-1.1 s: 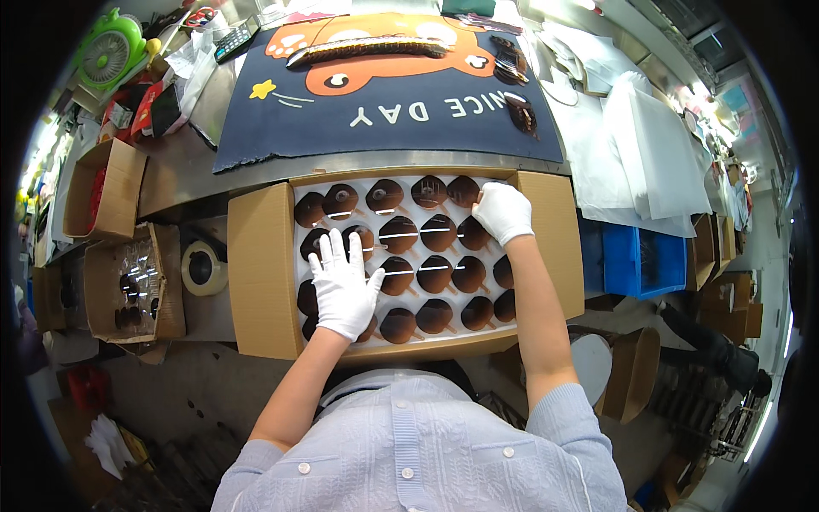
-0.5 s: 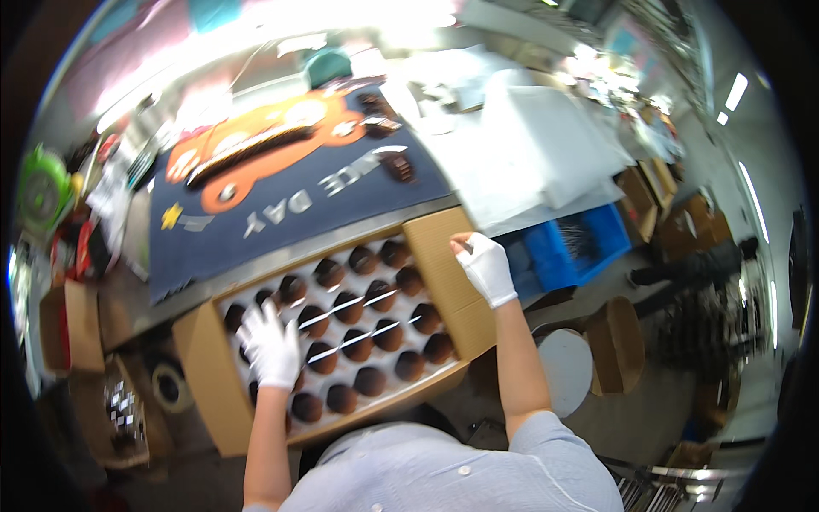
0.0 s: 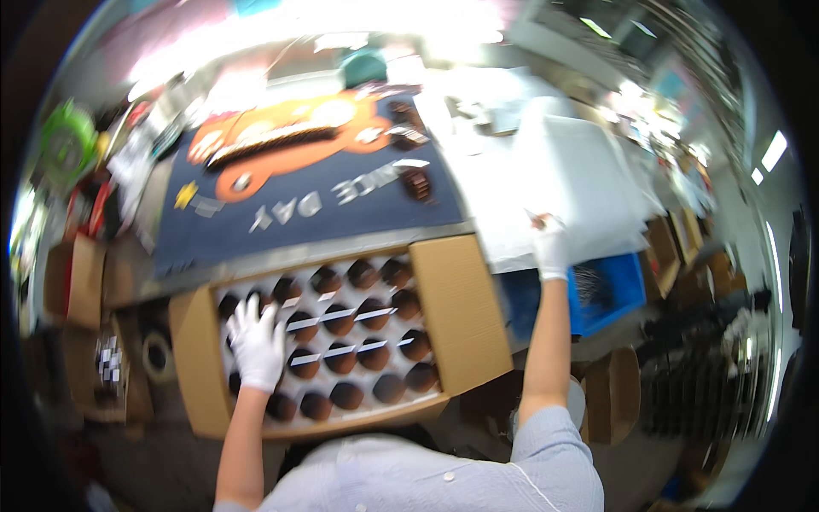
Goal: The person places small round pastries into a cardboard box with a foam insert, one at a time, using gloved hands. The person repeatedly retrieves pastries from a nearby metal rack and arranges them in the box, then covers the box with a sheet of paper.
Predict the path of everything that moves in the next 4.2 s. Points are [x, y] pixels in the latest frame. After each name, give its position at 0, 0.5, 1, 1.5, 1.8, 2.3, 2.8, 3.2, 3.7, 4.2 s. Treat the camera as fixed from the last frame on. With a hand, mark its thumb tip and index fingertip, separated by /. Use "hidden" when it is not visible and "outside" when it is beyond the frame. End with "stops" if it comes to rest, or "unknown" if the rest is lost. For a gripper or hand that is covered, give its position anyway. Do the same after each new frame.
white foam sheet: [589, 182] [404, 343] [317, 342] [323, 341] [329, 344] stops
long stack of brown lenses: [271, 142] [271, 142] [271, 142] [271, 142] [271, 142] [265, 148] [232, 198] [214, 300] [242, 385] [245, 376]
small bunch of brown lenses: hidden hidden hidden hidden hidden hidden hidden hidden [247, 315] [374, 272]
left hand: [276, 328]/[268, 309] [313, 344]/[298, 312] [238, 347]/[214, 317] [304, 366]/[284, 330] [253, 250]/[230, 215] [238, 180]/[220, 154] [224, 225]/[202, 216] [223, 298]/[212, 277] [240, 369]/[242, 354] [240, 361]/[243, 342]
right hand: [533, 221]/[535, 221] [322, 366]/[324, 348] [374, 323]/[384, 295] [364, 270]/[359, 274] [342, 165]/[346, 159] [308, 143]/[312, 126] [245, 177]/[250, 186] [248, 298]/[252, 299] [258, 334]/[268, 329] [387, 284]/[398, 287]

